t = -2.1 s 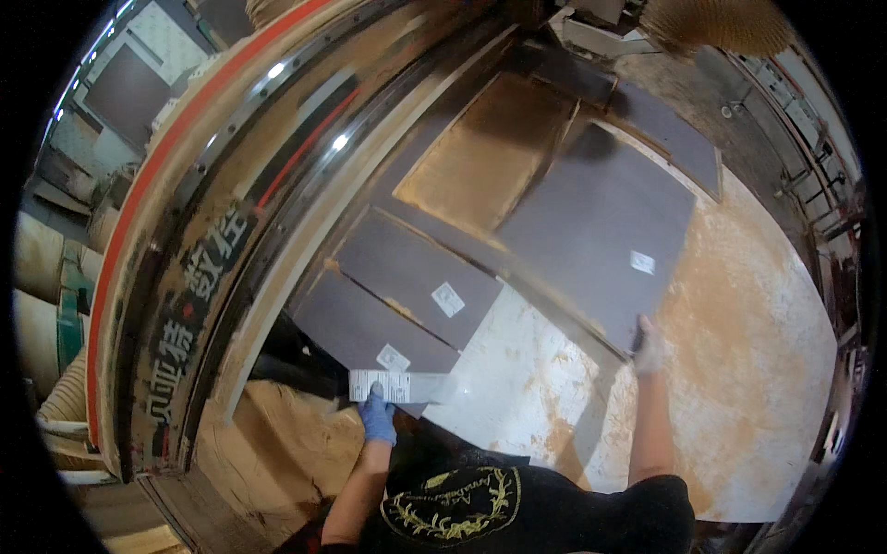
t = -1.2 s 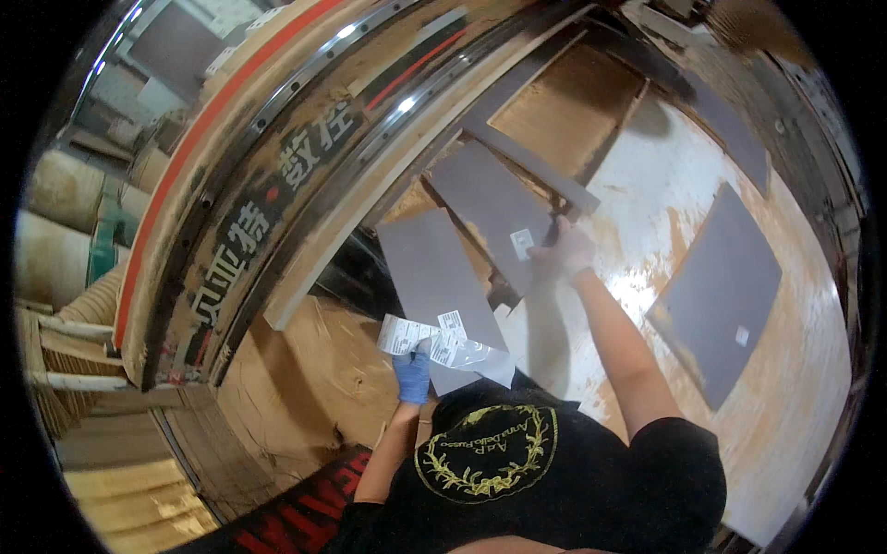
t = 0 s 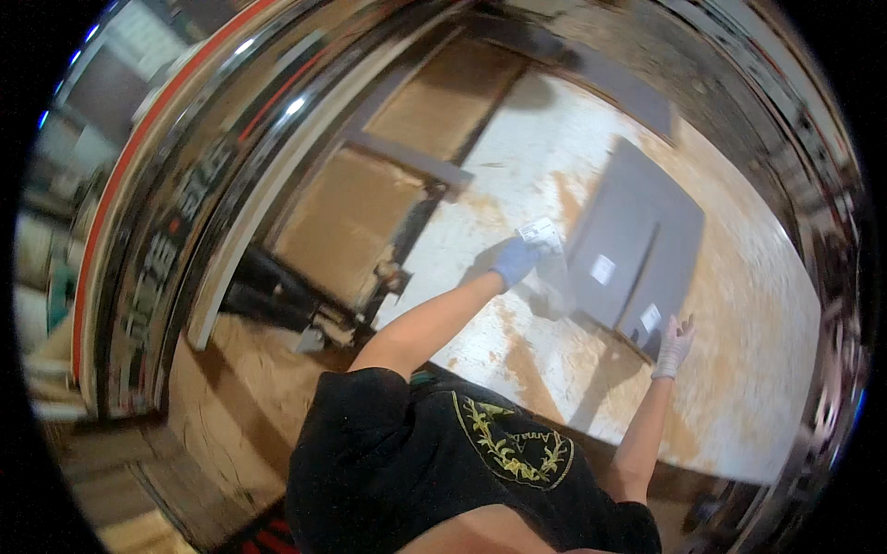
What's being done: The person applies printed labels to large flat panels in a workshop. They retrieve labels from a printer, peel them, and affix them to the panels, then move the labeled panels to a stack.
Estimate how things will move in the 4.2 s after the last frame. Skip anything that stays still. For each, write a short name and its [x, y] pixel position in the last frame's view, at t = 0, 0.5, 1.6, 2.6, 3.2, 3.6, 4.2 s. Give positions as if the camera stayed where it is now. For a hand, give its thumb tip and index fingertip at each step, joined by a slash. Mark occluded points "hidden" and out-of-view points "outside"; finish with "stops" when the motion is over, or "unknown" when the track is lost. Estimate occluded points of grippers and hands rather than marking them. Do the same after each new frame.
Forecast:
long white label backing strip: [549, 252] [347, 211] [401, 273] [455, 282] [548, 276] [590, 337] [674, 410]
large gray panel: [640, 229] [640, 229] [640, 229] [640, 229] [637, 230] [677, 301] [723, 382]
narrow gray panel: [665, 277] [668, 265] [668, 265] [668, 265] [658, 273] [686, 348] [723, 422]
narrow gray panel: [611, 253] [623, 228] [623, 228] [623, 228] [624, 232] [676, 303] [731, 398]
T-shaped gray offcut: [355, 134] [355, 134] [409, 135] [493, 160] stops
left hand: [540, 251]/[536, 244] [326, 196]/[303, 195] [399, 280]/[397, 266] [454, 272]/[458, 268] [560, 248]/[550, 242] [605, 315]/[602, 308] [690, 391]/[689, 384]
right hand: [665, 315]/[682, 313] [480, 172]/[485, 144] [537, 64]/[501, 64] [626, 233]/[652, 219] [649, 325]/[667, 334] [672, 401]/[682, 410] [702, 462]/[707, 467]

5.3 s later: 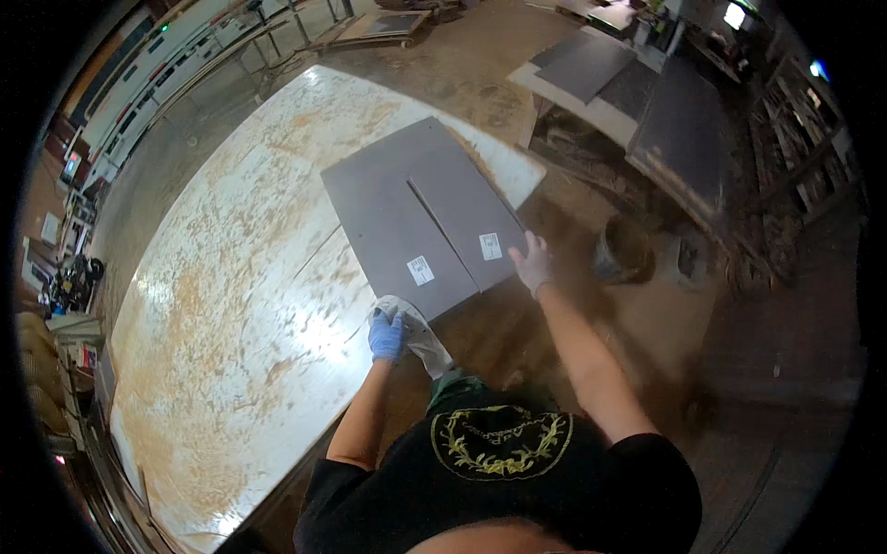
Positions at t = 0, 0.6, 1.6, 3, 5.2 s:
long white label backing strip: [417, 331] [484, 192] [481, 174] [392, 77] [334, 27]
large gray panel: [423, 215] [438, 142] [430, 144] [365, 92] [398, 13]
narrow gray panel: [467, 224] [502, 95] [508, 92] [407, 26] outside
narrow gray panel: [409, 249] [462, 130] [494, 111] [403, 35] outside
left hand: [399, 311]/[391, 304] [471, 189]/[459, 191] [476, 160]/[461, 171] [404, 71]/[401, 79] [337, 26]/[337, 28]
right hand: [513, 251]/[529, 231] [524, 131]/[525, 116] [505, 120]/[497, 117] [401, 51]/[401, 59] [357, 9]/[360, 12]

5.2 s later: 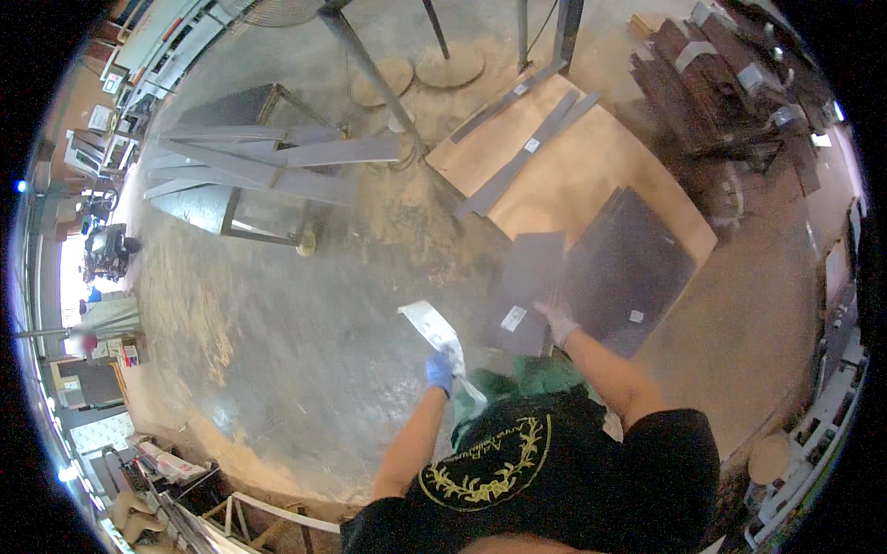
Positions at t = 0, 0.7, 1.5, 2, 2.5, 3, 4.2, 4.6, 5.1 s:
long white label backing strip: [443, 343] [475, 369] [466, 364] [473, 365] [414, 325] [339, 397] [203, 487] [181, 498] [190, 516]
narrow gray panel: [531, 295] [486, 169] [502, 132] [484, 143] [484, 143] hidden hidden hidden hidden
narrow gray panel: [524, 291] [488, 175] [504, 136] [487, 146] [487, 146] hidden hidden hidden hidden
left hand: [450, 357]/[449, 356] [473, 376]/[474, 381] [467, 371]/[472, 375] [465, 364]/[471, 367] [401, 331]/[402, 327] [338, 400]/[336, 397] [200, 492]/[204, 495] [182, 505]/[185, 504] [196, 525]/[197, 522]
right hand: [534, 308]/[542, 297] [508, 212]/[518, 216] [526, 163]/[541, 162] [498, 249]/[507, 247] [432, 279]/[428, 277] [336, 391]/[336, 389] [194, 485]/[197, 484] [178, 501]/[180, 503] [187, 519]/[187, 519]

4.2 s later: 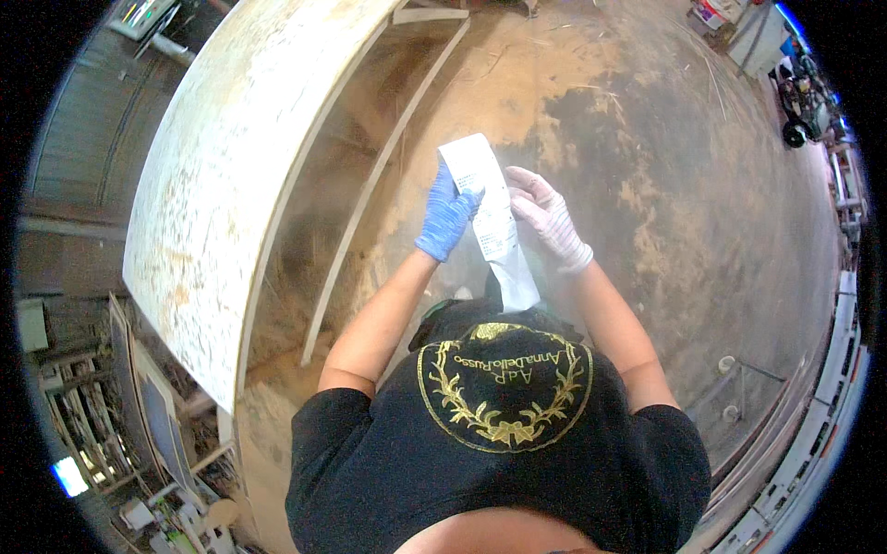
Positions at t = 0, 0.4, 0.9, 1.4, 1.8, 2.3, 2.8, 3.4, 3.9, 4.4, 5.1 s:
long white label backing strip: [492, 219] outside outside outside outside stops
left hand: [485, 187]/[472, 158] outside outside outside outside outside outside outside outside stops
right hand: [515, 202]/[510, 173] outside outside outside outside outside outside outside outside outside outside

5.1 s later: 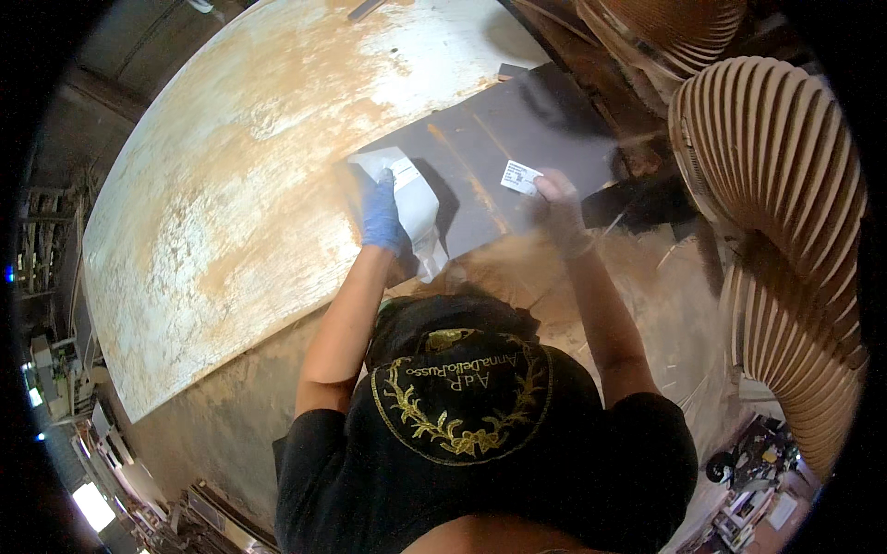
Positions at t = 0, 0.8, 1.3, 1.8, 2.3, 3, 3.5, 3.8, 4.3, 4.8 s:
long white label backing strip: [414, 208] [462, 202] [468, 202] [453, 221] [422, 248] [441, 235] [441, 234] [440, 236] [434, 247] [449, 239]
small gray panel: [478, 169] [478, 169] [478, 169] [478, 169] [478, 169] [482, 148] hidden hidden hidden hidden
small gray panel with drilled holes: [543, 132] [543, 132] [543, 132] [543, 132] [548, 140] [505, 143] [495, 149] stops
white printed label: [521, 177] [540, 227] [505, 229] [564, 176] [595, 148] [566, 145] [535, 157] stops
left hand: [395, 168]/[402, 165] [448, 175]/[456, 171] [457, 177]/[467, 174] [438, 196]/[446, 197] [408, 237]/[419, 236] [430, 219]/[438, 219] [428, 222]/[437, 223] [430, 229]/[437, 230] [436, 254]/[440, 259] [454, 257]/[461, 260]
right hand: [538, 183]/[532, 177] [537, 189]/[530, 190] [492, 193]/[487, 172] [543, 167]/[553, 150] [588, 127]/[594, 136] [586, 121]/[576, 121] [547, 155]/[558, 133] [519, 181]/[519, 162] [607, 73]/[621, 68] [641, 71]/[654, 69]

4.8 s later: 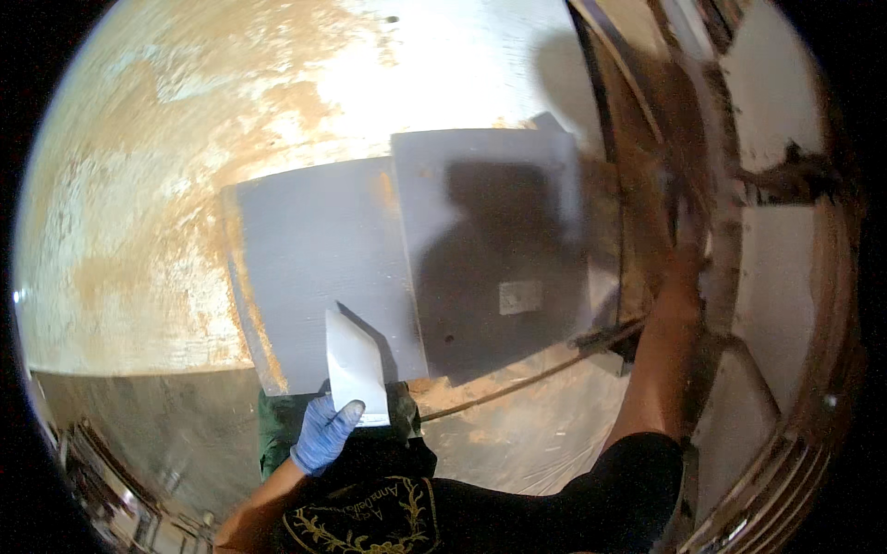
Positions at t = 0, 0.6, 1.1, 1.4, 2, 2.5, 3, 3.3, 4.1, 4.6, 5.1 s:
long white label backing strip: [356, 368] [349, 374] [333, 386] [299, 403] [200, 404] [204, 395] [237, 356] [240, 347] [218, 348] [204, 323] [230, 362]
small narrow gray panel: [679, 194] [674, 204] [660, 229] [635, 273] [506, 284] stops
white printed label: hidden hidden hidden hidden hidden [194, 453] [498, 321] [498, 328] stops
white printed label: hidden hidden hidden hidden hidden hidden hidden hidden [225, 384] [400, 296] [349, 357]
left hand: [358, 406]/[366, 399] [351, 413]/[358, 404] [334, 418]/[344, 409] [294, 434]/[307, 414] [173, 407]/[207, 361] [183, 365]/[209, 350] [188, 314]/[213, 286] [186, 290]/[216, 268] [219, 334]/[236, 324] [177, 304]/[189, 290] [237, 375]/[238, 355]
right hand: [682, 193]/[692, 193] [674, 222]/[698, 223] [673, 286]/[687, 278] [644, 337]/[671, 322] [322, 449]/[338, 372] [219, 437]/[214, 420] [519, 314]/[543, 309] [359, 360]/[369, 323] [229, 390]/[227, 373] [384, 318]/[390, 306] [333, 368]/[355, 357]

